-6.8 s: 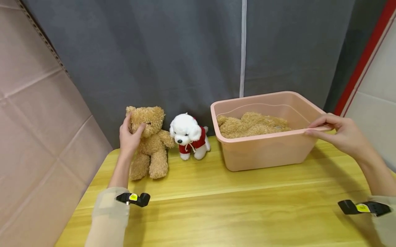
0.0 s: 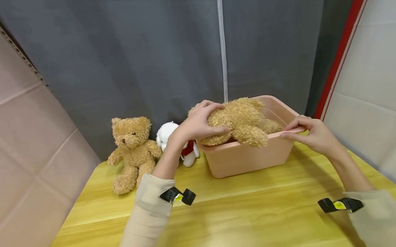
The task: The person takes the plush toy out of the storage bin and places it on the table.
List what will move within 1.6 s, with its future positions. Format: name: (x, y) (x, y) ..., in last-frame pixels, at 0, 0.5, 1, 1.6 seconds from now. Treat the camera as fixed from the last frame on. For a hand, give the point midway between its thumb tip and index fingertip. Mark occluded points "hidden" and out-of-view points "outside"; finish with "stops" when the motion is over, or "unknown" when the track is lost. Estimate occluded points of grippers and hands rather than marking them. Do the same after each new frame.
left hand: (228, 118) (216, 126) (216, 126) unknown

